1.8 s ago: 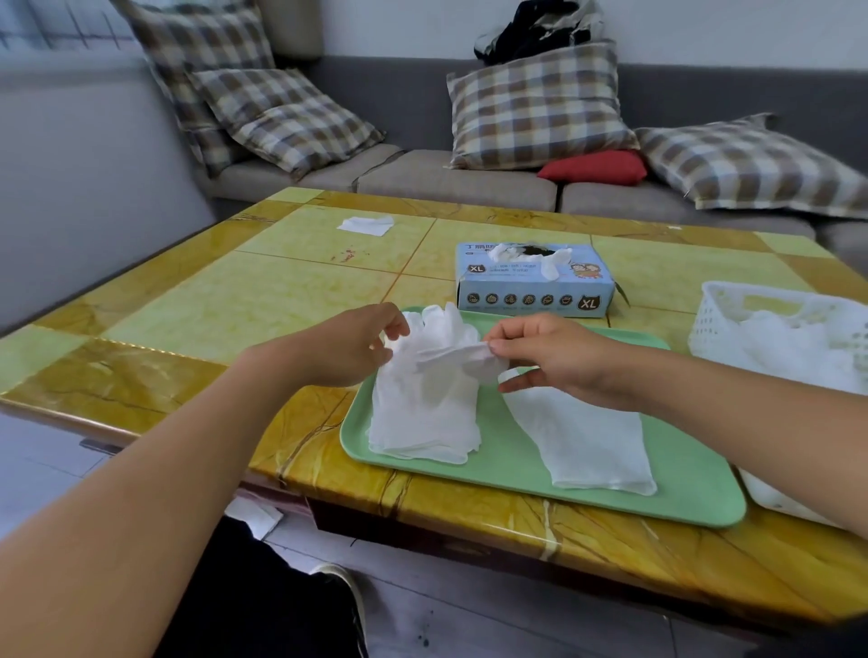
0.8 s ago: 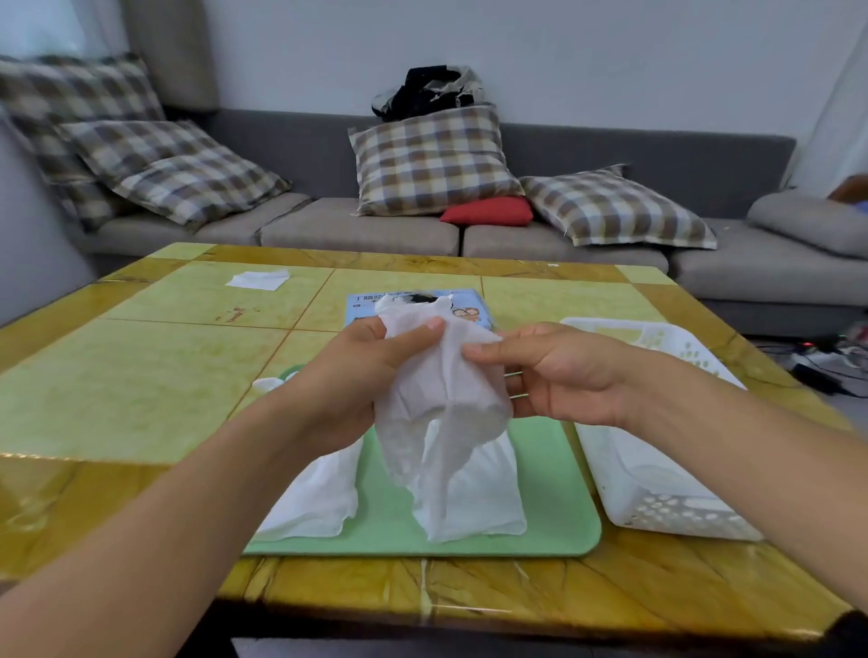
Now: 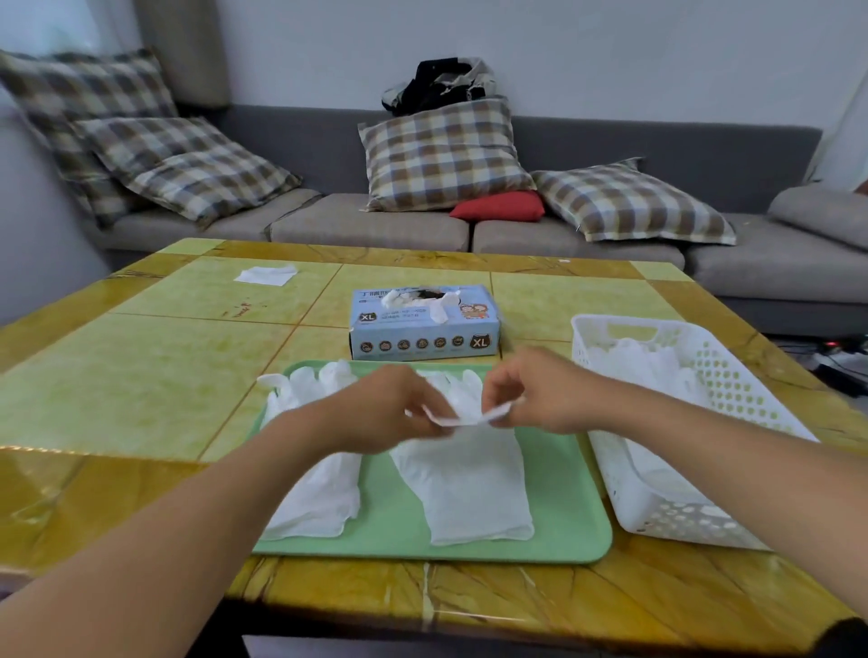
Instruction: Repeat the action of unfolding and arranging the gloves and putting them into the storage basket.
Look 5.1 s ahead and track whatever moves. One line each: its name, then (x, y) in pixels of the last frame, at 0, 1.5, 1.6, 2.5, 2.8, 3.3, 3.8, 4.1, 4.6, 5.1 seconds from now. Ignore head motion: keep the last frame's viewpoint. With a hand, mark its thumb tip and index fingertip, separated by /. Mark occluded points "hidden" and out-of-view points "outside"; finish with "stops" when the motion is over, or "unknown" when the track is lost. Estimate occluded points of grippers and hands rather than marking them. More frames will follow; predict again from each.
white disposable glove: (464, 414) (458, 405) (466, 347) (470, 449) (476, 463) (480, 455) stops
left hand: (450, 430)/(460, 427) (444, 345)/(451, 362) (433, 299)/(457, 308) (435, 487)/(456, 479) (457, 439)/(449, 432) (481, 473)/(445, 410) (488, 471)/(434, 386) (497, 459)/(441, 370) (468, 549)/(473, 502) (490, 518)/(479, 513)
right hand: (493, 420)/(489, 419) (478, 348)/(462, 341) (486, 293)/(469, 291) (509, 502)/(500, 504) (492, 421)/(490, 420) (488, 376)/(492, 377) (505, 398)/(509, 387) (496, 423)/(490, 406) (520, 509)/(523, 504) (532, 535)/(527, 506)

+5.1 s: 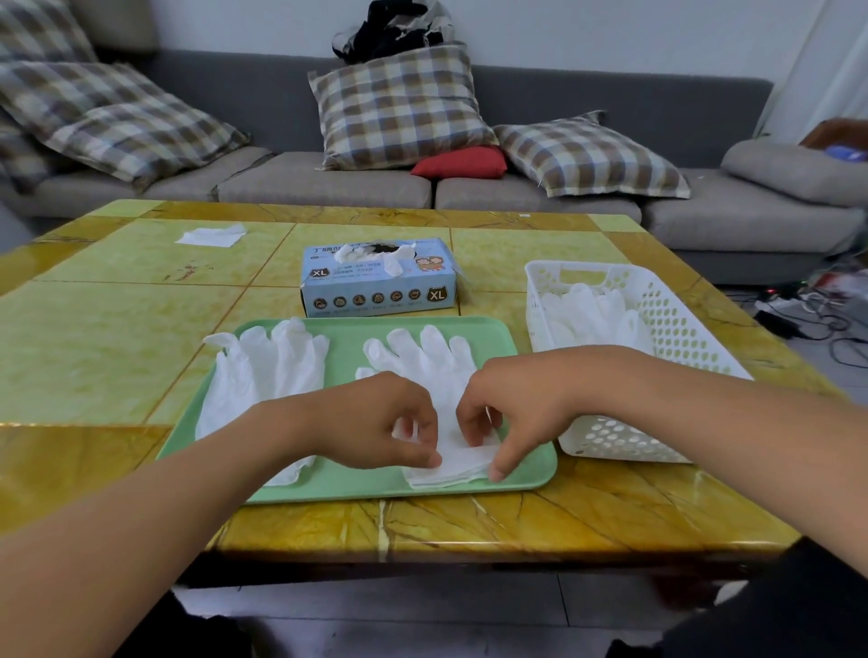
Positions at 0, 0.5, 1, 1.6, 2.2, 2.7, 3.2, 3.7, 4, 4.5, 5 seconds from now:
white disposable glove: (437, 396) (449, 351) (568, 293) (663, 156) (618, 347) (616, 346) (609, 344) (594, 334) stops
white disposable glove: hidden (452, 360) (620, 296) (708, 139) hidden hidden hidden hidden hidden hidden hidden
white disposable glove: hidden hidden hidden hidden hidden hidden hidden (282, 411) (239, 421) (285, 385) (369, 391)
left hand: (443, 456)/(432, 453) (460, 338)/(457, 326) (610, 153)/(625, 159) (659, 94)/(651, 97) (601, 395)/(604, 383) (591, 385)/(608, 422) (600, 382)/(608, 406) (475, 312)/(480, 310) (280, 390)/(278, 368) (281, 434)/(273, 378) (230, 420)/(267, 330)
right hand: (482, 468)/(479, 444) (495, 314)/(493, 317) (617, 190)/(581, 203) (712, 115)/(699, 115) (647, 390)/(626, 365) (648, 352)/(646, 368) (618, 387)/(605, 360) (567, 328)/(567, 329) (269, 459)/(259, 423) (326, 376)/(323, 397) (403, 370)/(398, 389)

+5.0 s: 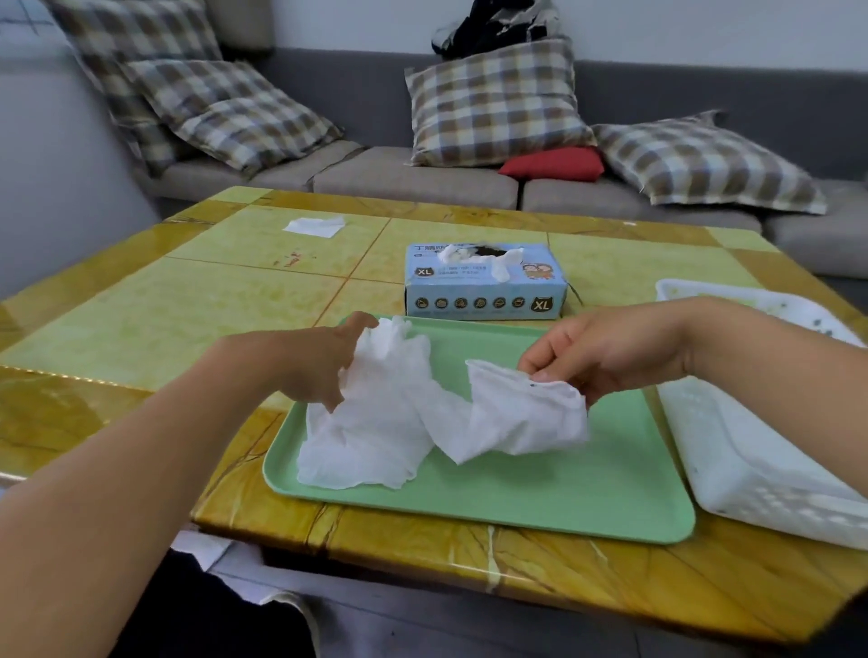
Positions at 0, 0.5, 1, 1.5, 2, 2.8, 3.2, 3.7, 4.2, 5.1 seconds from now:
white disposable glove: (502, 411) (557, 390) (559, 352) (549, 386) (540, 413) (559, 457) stops
white disposable glove: (369, 421) (395, 425) (395, 425) (395, 425) (395, 425) (379, 423) (492, 370) (558, 329) (532, 384) (538, 381)
left hand: (338, 413)/(376, 326) (559, 329)/(551, 317) (551, 272)/(562, 281) (506, 440)/(511, 427) (498, 427)/(496, 413) (337, 385)/(357, 358) (455, 267)/(474, 303) (564, 272)/(550, 273) (541, 306)/(514, 315) (502, 430)/(510, 424)
right hand: (529, 389)/(524, 410) (590, 290)/(527, 323) (578, 282)/(585, 274) (576, 439)/(566, 434) (534, 458)/(519, 384) (435, 451)/(433, 460) (509, 296)/(460, 297) (587, 272)/(546, 272) (549, 310)/(530, 303) (561, 428)/(543, 425)

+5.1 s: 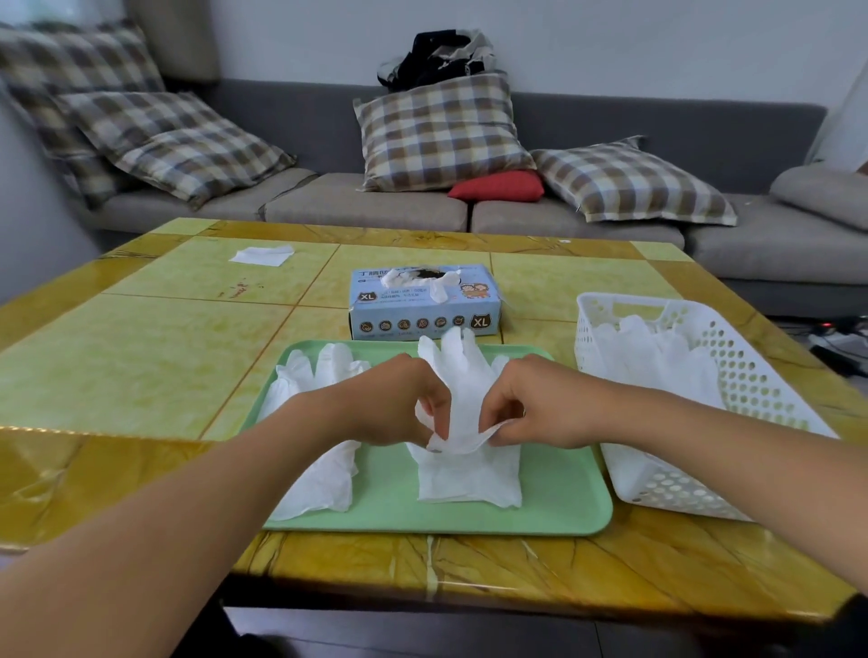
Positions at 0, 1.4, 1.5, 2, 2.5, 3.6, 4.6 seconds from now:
white disposable glove: (469, 475) (669, 360) (751, 364) (840, 204) hidden hidden hidden
white disposable glove: (464, 393) (610, 344) (668, 345) (758, 212) (687, 380) (649, 360) (649, 360)
white disposable glove: (315, 434) (315, 434) (315, 434) (315, 434) (315, 434) (315, 434) (359, 377)
left hand: (437, 443)/(443, 436) (645, 251)/(640, 249) (697, 220)/(700, 232) (787, 120)/(810, 139) (664, 452)/(674, 439) (553, 360)/(535, 357) (279, 376)/(286, 359)
right hand: (491, 436)/(475, 435) (667, 272)/(629, 269) (735, 240)/(688, 236) (816, 159)/(803, 142) (713, 456)/(706, 446) (538, 385)/(540, 349) (392, 358)/(379, 376)

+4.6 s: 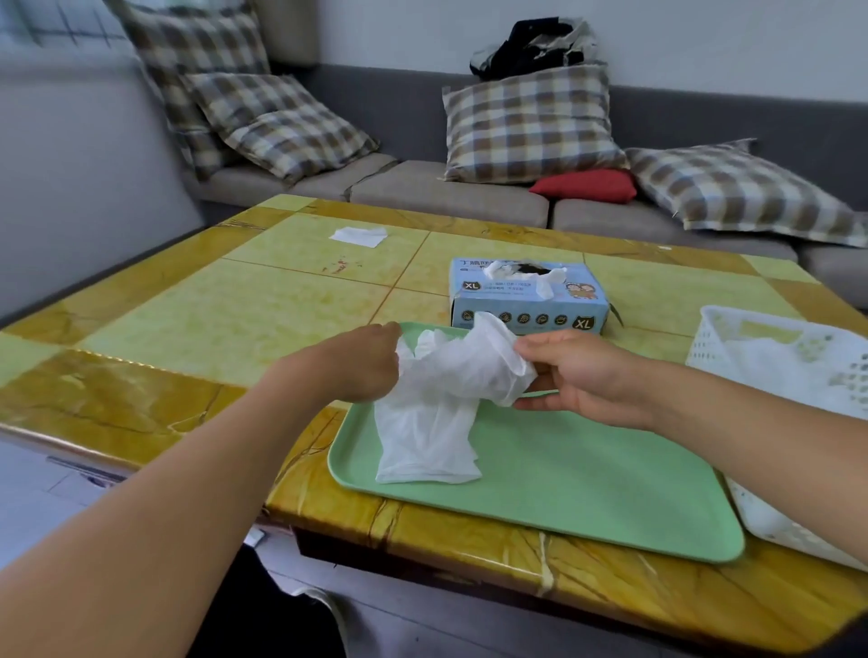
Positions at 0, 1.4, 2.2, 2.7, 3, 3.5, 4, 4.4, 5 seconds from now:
white disposable glove: (472, 364) (632, 338) (600, 448) (600, 445) (618, 464) stops
white disposable glove: (423, 427) (423, 427) (423, 427) (423, 427) (423, 427) (422, 408) (416, 401) (511, 312) (567, 359)
left hand: (395, 353)/(397, 337) (606, 255)/(615, 261) (570, 480)/(596, 486) (556, 425)/(560, 416) (529, 402)/(532, 390) (403, 375)/(403, 390) (407, 350)/(416, 367) (465, 394)/(426, 389) (615, 314)/(595, 323)
right hand: (510, 350)/(493, 365) (658, 266)/(638, 281) (591, 437)/(585, 425) (572, 389)/(558, 389) (599, 355)/(579, 337) (438, 422)/(443, 429) (442, 423)/(441, 425) (561, 279)/(547, 283) (634, 259)/(579, 289)

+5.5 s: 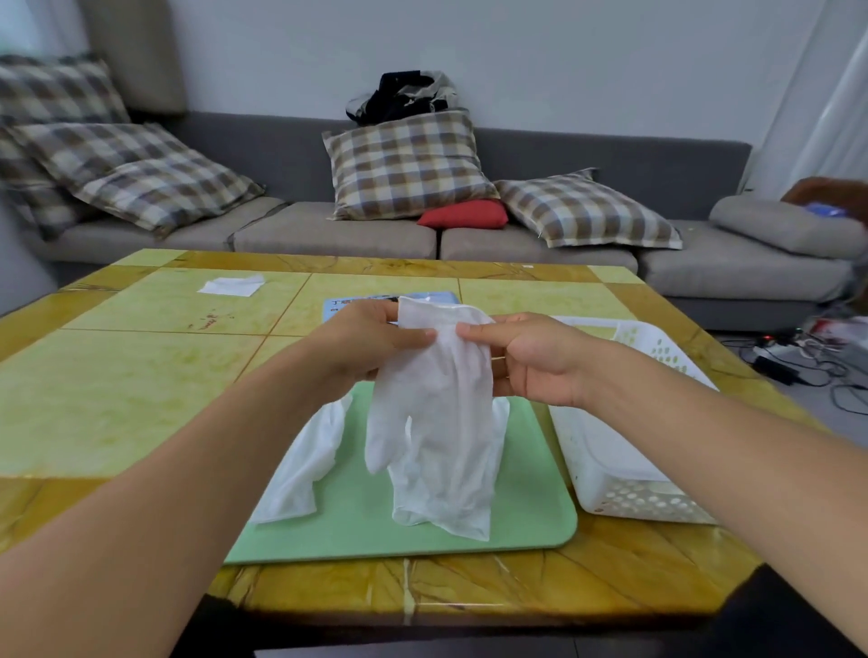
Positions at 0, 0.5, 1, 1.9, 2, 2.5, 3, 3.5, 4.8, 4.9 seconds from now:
white disposable glove: (454, 488) (454, 488) (454, 488) hidden hidden hidden hidden hidden (633, 401) (672, 379)
white disposable glove: (434, 393) (448, 385) (445, 441) (457, 451) (458, 452) (454, 452) (457, 448) (445, 439) (585, 379) (618, 361)
left hand: (439, 336)/(444, 330) (432, 398)/(428, 398) (416, 500)/(426, 479) (461, 509)/(464, 427) (462, 511)/(466, 427) (469, 512)/(468, 425) (449, 503)/(455, 442) (435, 514)/(416, 503) (601, 270)/(611, 266) (643, 254)/(644, 250)
right hand: (454, 337)/(447, 343) (463, 395)/(471, 401) (455, 511)/(452, 491) (487, 386)/(480, 376) (484, 380)/(477, 369) (491, 369)/(484, 360) (498, 378)/(493, 358) (473, 553)/(461, 521) (616, 307)/(569, 299) (655, 279)/(608, 279)

